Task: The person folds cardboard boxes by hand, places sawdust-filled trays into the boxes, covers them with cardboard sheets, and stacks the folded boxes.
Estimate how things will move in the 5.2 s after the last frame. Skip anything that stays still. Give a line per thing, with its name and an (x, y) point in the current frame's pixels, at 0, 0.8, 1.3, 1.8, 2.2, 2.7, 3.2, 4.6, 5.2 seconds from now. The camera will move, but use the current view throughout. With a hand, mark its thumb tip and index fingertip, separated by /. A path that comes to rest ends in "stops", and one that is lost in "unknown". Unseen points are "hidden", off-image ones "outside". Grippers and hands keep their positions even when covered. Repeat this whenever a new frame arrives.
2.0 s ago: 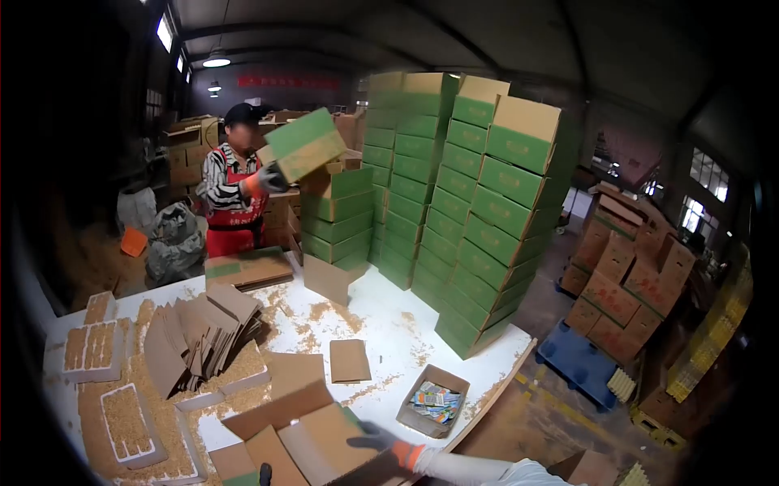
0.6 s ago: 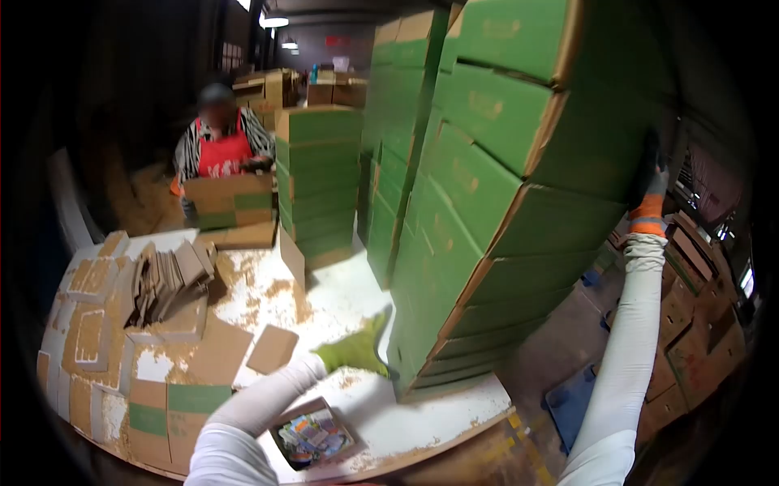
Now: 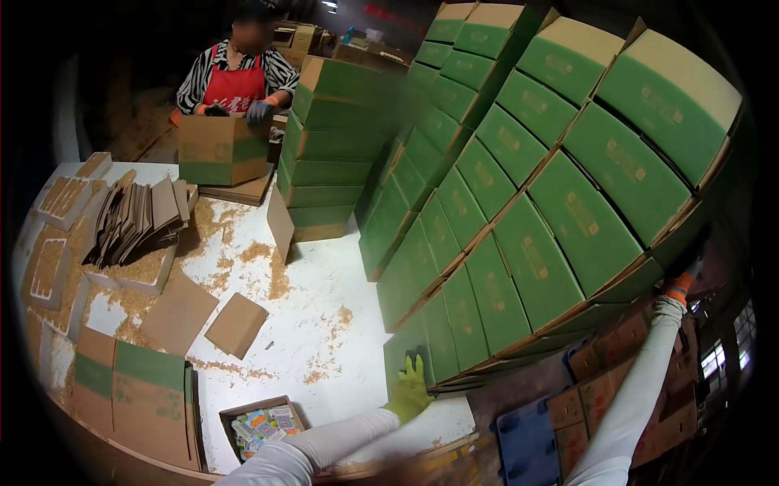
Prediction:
green cardboard box: (663, 107) (663, 107) (663, 107) (663, 107) (660, 120) (662, 120) outside stops
stack of green boxes: (536, 273) (536, 266) (537, 262) (532, 255) (549, 252) (537, 256) (522, 260) (455, 315) (455, 315)
green and brown cardboard box: (131, 395) (131, 395) (131, 395) (131, 395) (131, 395) (131, 395) (131, 395) (83, 394) (58, 374)
left hand: (433, 396)/(415, 355) (441, 392)/(422, 353) (443, 390)/(424, 351) (437, 360)/(436, 333) (663, 88)/(644, 65) (644, 103)/(633, 71) (261, 388)/(261, 369) unknown
right hand: (689, 239)/(702, 226) (689, 233)/(688, 221) (682, 228)/(687, 218) (680, 223)/(679, 214) (684, 223)/(678, 211) (681, 216)/(674, 207) (678, 241)/(686, 238) (102, 396)/(116, 372) (75, 344)/(83, 331)

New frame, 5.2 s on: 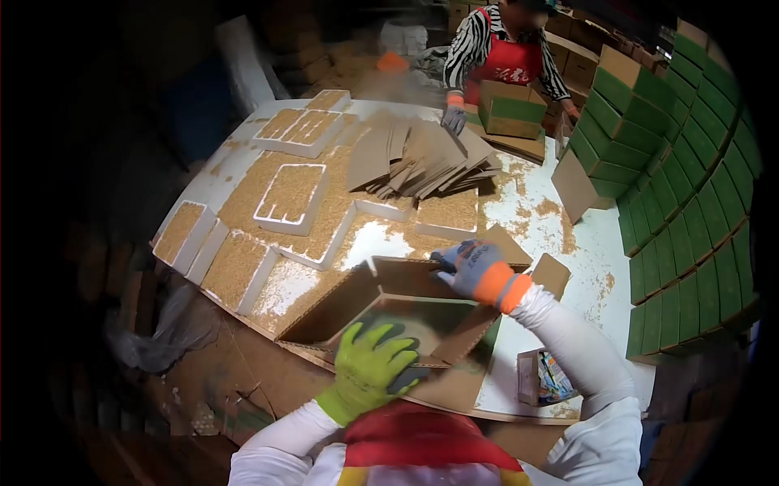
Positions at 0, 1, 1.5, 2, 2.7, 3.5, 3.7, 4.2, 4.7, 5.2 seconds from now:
green and brown cardboard box: (396, 318) (392, 314) (385, 327) (393, 321) (341, 297) (373, 315) (361, 349) (384, 323) (391, 321) hidden
white sawdust-filled tray: (290, 197) (290, 197) (290, 197) (290, 197) (291, 203) (307, 206) (339, 262) (381, 322) (397, 326) hidden
left hand: (422, 376)/(421, 353) (358, 312)/(370, 292) (354, 312)/(338, 284) (335, 310)/(328, 295) (328, 307)/(321, 289) (332, 307)/(325, 292) (323, 311)/(325, 287) (324, 310)/(328, 294) (453, 267)/(456, 254) (528, 286)/(547, 257)
right hand: (430, 279)/(438, 264) (405, 355)/(407, 324) (448, 305)/(471, 317) (457, 365)/(467, 348) (321, 184)/(332, 176) (343, 205)/(369, 201) (405, 274)/(423, 258) (408, 337)/(438, 343) (406, 340)/(411, 326) (557, 358)/(565, 356)

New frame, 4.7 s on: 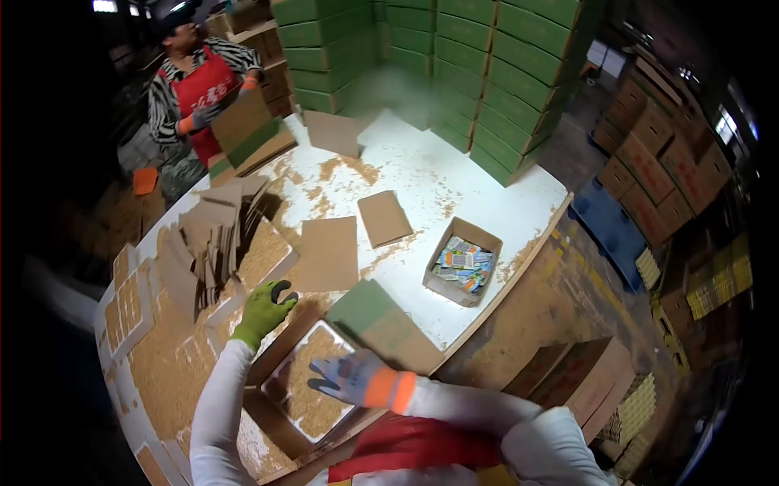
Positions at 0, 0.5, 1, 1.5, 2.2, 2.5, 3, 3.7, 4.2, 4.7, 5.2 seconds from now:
green and brown cardboard box: (304, 383) hidden hidden hidden (278, 441) (278, 441) (278, 441) (278, 441) (278, 441) (278, 441) (286, 394)
white sawdust-filled tray: (313, 380) hidden hidden hidden (313, 415) (313, 415) (313, 415) hidden hidden hidden hidden
creased cardboard sheet: (385, 219) (381, 214) (401, 219) (397, 195) (236, 348) (248, 391) (264, 371) (314, 385) stops
small carton of packets: (463, 261) (463, 261) (463, 261) (463, 261) (463, 261) (463, 261) (463, 261) (463, 261) (463, 261) (455, 273) (377, 237)
left hand: (295, 299)/(288, 287) (374, 235)/(363, 202) (397, 238)/(386, 216) (383, 220)/(375, 204) (232, 402)/(212, 377) (205, 418)/(215, 389) (219, 397)/(243, 371) (291, 413)/(258, 391) (324, 422)/(301, 392) (253, 443)/(237, 433) (263, 440)/(258, 425)
right hand: (328, 383)/(318, 370) (450, 253)/(455, 245) (439, 251)/(448, 249) (407, 307)/(410, 289) (247, 339)/(251, 331) (241, 376)/(245, 367) (271, 358)/(272, 342) (330, 358)/(324, 350) (333, 404)/(303, 382) (443, 306)/(443, 289) (381, 263)/(375, 246)

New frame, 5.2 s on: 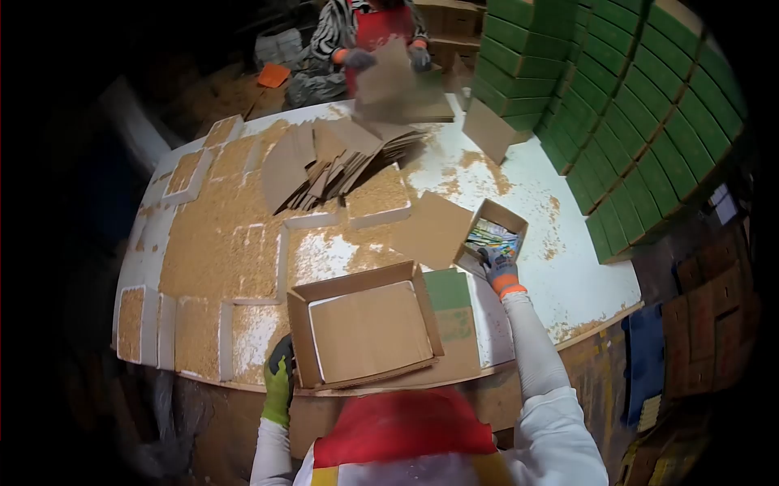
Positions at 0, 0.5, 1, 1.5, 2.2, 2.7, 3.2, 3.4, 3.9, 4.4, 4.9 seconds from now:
green and brown cardboard box: (364, 326) (358, 325) (449, 317) (537, 303) (544, 301) stops
creased cardboard sheet: (369, 332) (366, 329) (438, 321) (546, 302) stops
green and brown cardboard box: (450, 318) (450, 318) (450, 318) (450, 318) (379, 330) (330, 354) (331, 329) (333, 324) (335, 330) (342, 329) (343, 336)
left hand: (286, 354)/(288, 338) (336, 349)/(304, 318) (410, 340)/(397, 320) (486, 340)/(482, 321) (330, 392)/(303, 362) (306, 324)/(292, 283) (397, 378)/(390, 352) (384, 412)/(388, 365) (347, 347)/(353, 318) (355, 330)/(351, 295) (337, 320)/(306, 303)
right hand: (482, 264)/(485, 247) (397, 327)/(410, 293) (489, 322)/(496, 300) (573, 302)/(572, 291) (452, 354)/(483, 338) (409, 314)/(416, 291) (354, 269)/(357, 240) (349, 262)/(353, 235) (407, 275)/(417, 216) (384, 335)/(374, 303) (419, 262)/(434, 246)

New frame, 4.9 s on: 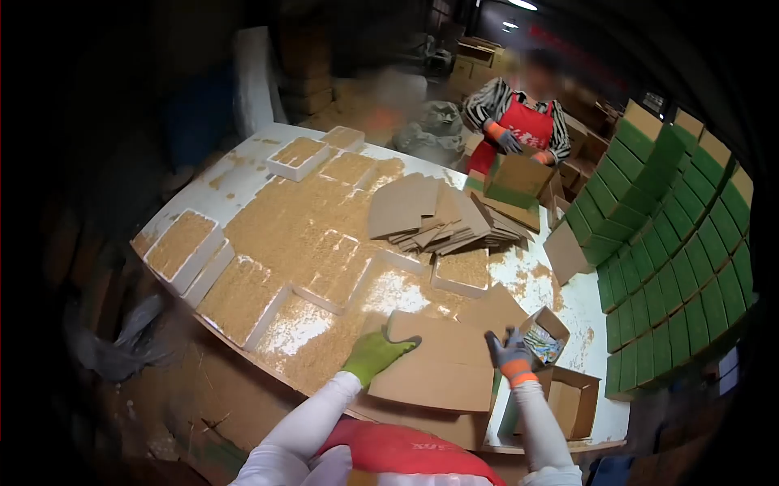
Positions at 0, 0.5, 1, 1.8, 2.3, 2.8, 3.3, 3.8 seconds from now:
green and brown cardboard box: (436, 364) (441, 363) (437, 368) (430, 366) (428, 404) (428, 404) (428, 404) (482, 360)
white sawdust-filled tray: (331, 270) (331, 270) (331, 270) (338, 263) (453, 338) (456, 374) (437, 379) (440, 382)
left hand: (418, 352)/(388, 327) (395, 356)/(388, 346) (366, 329)/(354, 320) (319, 273)/(319, 279) (393, 361)/(409, 331) (394, 353)/(396, 327) (395, 351)/(397, 322) (401, 351)/(404, 318)
right hand: (492, 335)/(505, 328) (473, 425)/(484, 404) (466, 367)/(505, 338) (471, 363)/(503, 337) (535, 351)/(518, 338) (503, 398)/(515, 370) (468, 400)/(489, 399) (412, 400)/(414, 363)

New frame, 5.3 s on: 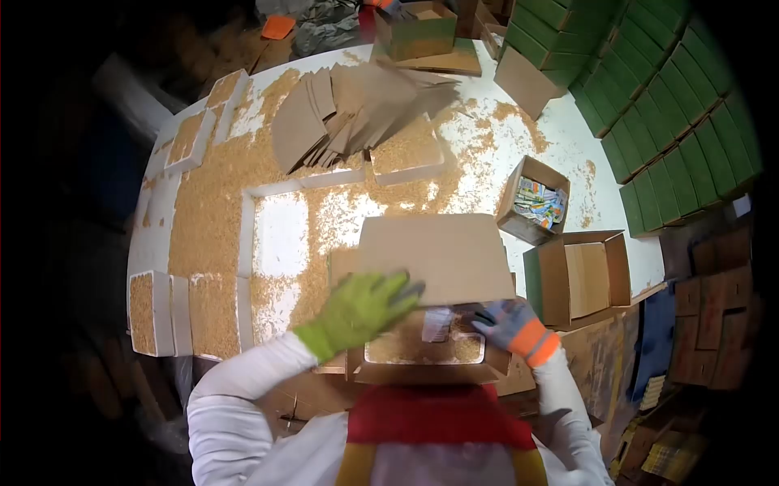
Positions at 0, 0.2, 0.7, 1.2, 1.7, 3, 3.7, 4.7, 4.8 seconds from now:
green and brown cardboard box: (432, 340) (432, 340) (432, 340) (423, 317) (541, 290) (604, 271) stops
flat cardboard sheet: (435, 260) (427, 316) (411, 339) (426, 319) (525, 298) (619, 267) stops
green and brown cardboard box: (344, 273) (344, 273) (344, 273) (344, 273) (344, 273) (436, 309) (376, 328) (348, 348) (353, 342)
left hand: (401, 306)/(414, 287) (398, 373)/(413, 361) (375, 345)/(388, 323) (388, 323)/(370, 300) (480, 297)/(492, 293) (461, 304)/(433, 277) (326, 384)/(313, 355) (447, 414)/(466, 381) (341, 380)/(311, 335)
right hand: (471, 326)/(471, 307) (531, 314)/(535, 300) (523, 327)/(524, 313) (460, 311)/(492, 290) (599, 285)/(597, 263) (575, 324)/(565, 333) (497, 323)/(509, 310) (369, 246)/(365, 215) (373, 247)/(368, 218)

